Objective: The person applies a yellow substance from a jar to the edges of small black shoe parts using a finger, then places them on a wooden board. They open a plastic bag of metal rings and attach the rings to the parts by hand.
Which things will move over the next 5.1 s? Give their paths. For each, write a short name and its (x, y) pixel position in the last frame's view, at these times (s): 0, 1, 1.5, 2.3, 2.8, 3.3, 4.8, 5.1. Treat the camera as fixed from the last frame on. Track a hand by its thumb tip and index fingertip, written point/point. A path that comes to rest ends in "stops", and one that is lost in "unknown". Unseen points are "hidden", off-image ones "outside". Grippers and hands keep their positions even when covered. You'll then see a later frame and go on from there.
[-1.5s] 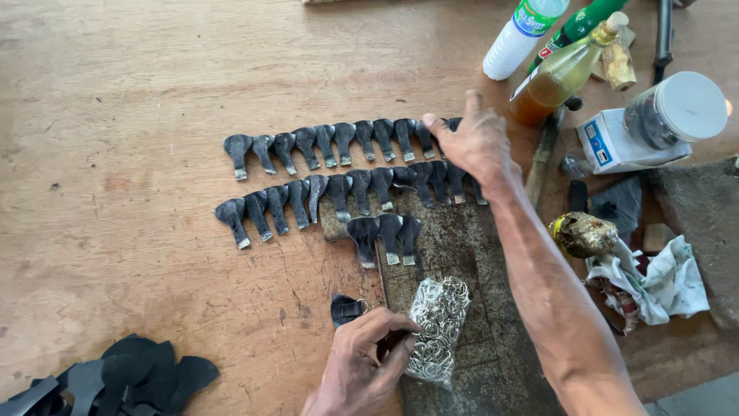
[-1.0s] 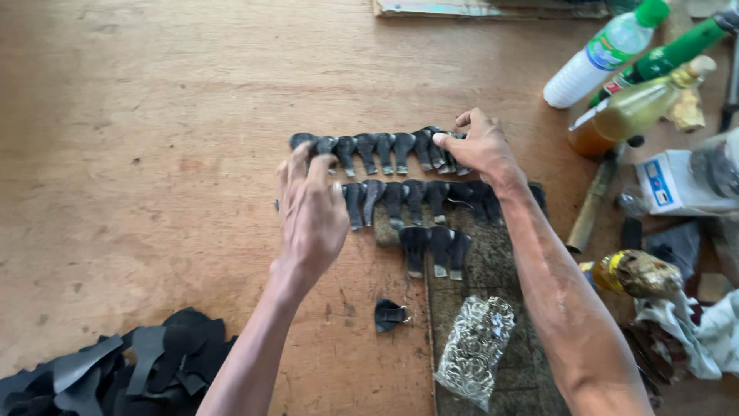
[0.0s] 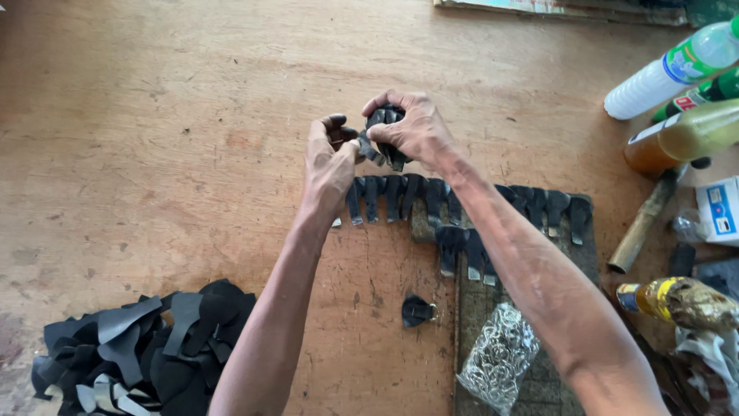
bunch of black shoe parts: (383, 133) (548, 311) (573, 297) (513, 303) (509, 311) (501, 318) (511, 315) (511, 315)
plastic bag of metal rings: (499, 356) (499, 356) (495, 363) (516, 411) (502, 414) stops
black shoe part: hidden hidden hidden hidden hidden (471, 320) (469, 331) (475, 338)
small metal ring: hidden hidden hidden hidden hidden hidden (546, 352) (538, 369)
left hand: (358, 132)/(343, 104) (513, 331)/(506, 291) (526, 362)/(520, 302) outside/(549, 384) (487, 347)/(489, 325) (473, 332)/(477, 304) (471, 344)/(466, 321) (471, 339)/(473, 325)
right hand: (361, 134)/(356, 108) (533, 336)/(513, 294) (558, 312)/(555, 277) (506, 334)/(489, 279) (496, 334)/(496, 267) (482, 345)/(500, 304) (547, 354)/(548, 347) (544, 347)/(548, 351)

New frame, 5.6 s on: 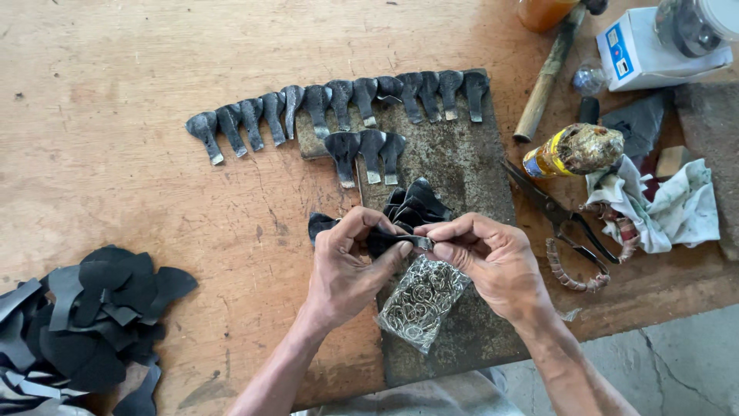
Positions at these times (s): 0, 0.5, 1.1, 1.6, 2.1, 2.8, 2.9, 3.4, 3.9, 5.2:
black shoe part: (393, 242) (397, 246) (395, 246) (395, 239) (390, 239) (390, 243) (393, 244) (402, 253) (411, 256) (420, 219)
small metal ring: (430, 244) (436, 242) (425, 241) (436, 236) (428, 236) (426, 242) (426, 245) (432, 244) (443, 244) (438, 228)
left hand: (405, 249)/(392, 234) (410, 260)/(401, 253) (415, 256)/(417, 241) (410, 247)/(409, 232) (410, 245)/(407, 230) (416, 249)/(419, 234) (418, 253)/(420, 228) (432, 261)/(430, 234) (429, 270)/(428, 241) (433, 246)/(423, 235)
right hand: (439, 251)/(434, 240) (441, 258)/(446, 231) (438, 249)/(436, 234) (446, 240)/(448, 218) (436, 237)/(430, 223) (438, 246)/(431, 223) (440, 246)/(435, 216) (438, 242)/(437, 215) (455, 243)/(448, 227) (440, 243)/(446, 223)

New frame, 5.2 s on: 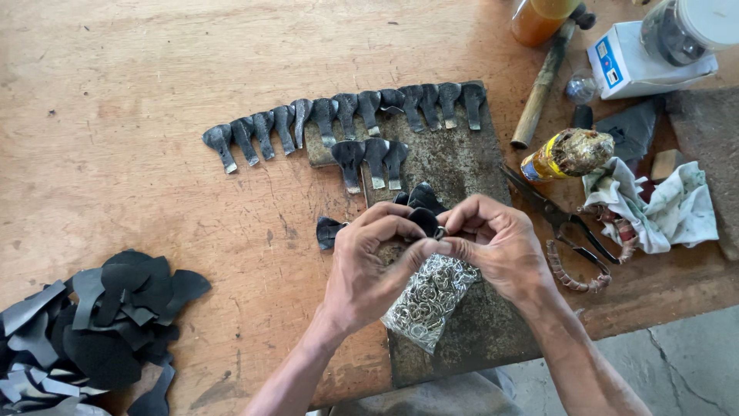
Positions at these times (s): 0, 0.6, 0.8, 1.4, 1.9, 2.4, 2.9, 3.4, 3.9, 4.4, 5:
black shoe part: (423, 223) (421, 224) (424, 223) (425, 224) (425, 225) (423, 229) (416, 233) (422, 244) (434, 263) (429, 279) (358, 255)
small metal ring: (440, 232) (441, 229) (447, 220) (450, 219) (448, 219) (446, 223) (436, 228) (445, 245) (458, 261) (417, 259) (374, 256)
left hand: (436, 248)/(426, 238) (430, 247)/(427, 240) (405, 224)/(404, 206) (408, 224)/(408, 199) (394, 216)/(409, 202) (418, 234)/(423, 217) (418, 237)/(411, 228) (422, 253)/(415, 242) (438, 275)/(443, 252) (434, 277)/(438, 278) (351, 263)/(358, 249)
right hand: (442, 247)/(448, 228) (445, 240)/(437, 220) (451, 230)/(444, 211) (450, 227)/(446, 210) (447, 227)/(444, 211) (439, 232)/(436, 218) (442, 241)/(446, 238) (456, 270)/(442, 234) (456, 277)/(451, 256) (444, 276)/(442, 266) (479, 268)/(484, 235)

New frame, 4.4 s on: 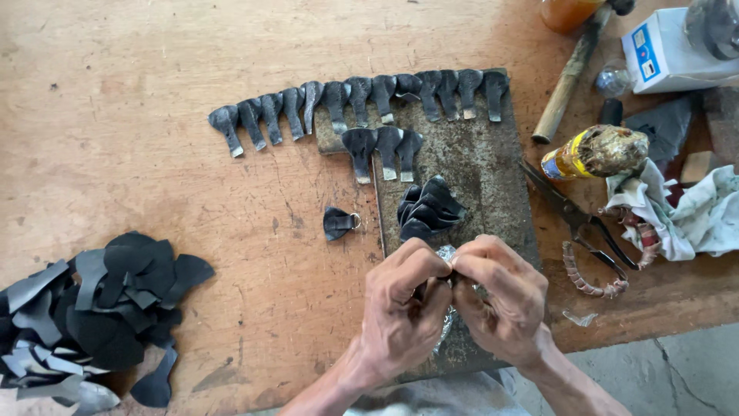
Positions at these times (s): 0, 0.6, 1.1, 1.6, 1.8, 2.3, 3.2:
black shoe part: (439, 278) (365, 248) (344, 242) (323, 236) stops
black shoe part: hidden hidden hidden (411, 232) (416, 249) (399, 241) (405, 245)
small metal ring: (426, 255) (381, 250) (361, 244) (341, 238) (341, 238) hidden hidden
small metal ring: hidden hidden (486, 246) (474, 239) (468, 237) (455, 229) (437, 246)
left hand: (444, 274)/(447, 276) (358, 254)/(365, 241) (369, 247)/(374, 226) (416, 252)/(424, 222) (412, 261)/(422, 248) (395, 248)/(404, 237) (411, 253)/(407, 239)
right hand: (453, 275)/(452, 264) (490, 267)/(498, 234) (485, 247)/(484, 229) (450, 236)/(456, 231) (445, 221)/(450, 217) (459, 229)/(459, 206) (450, 244)/(431, 230)

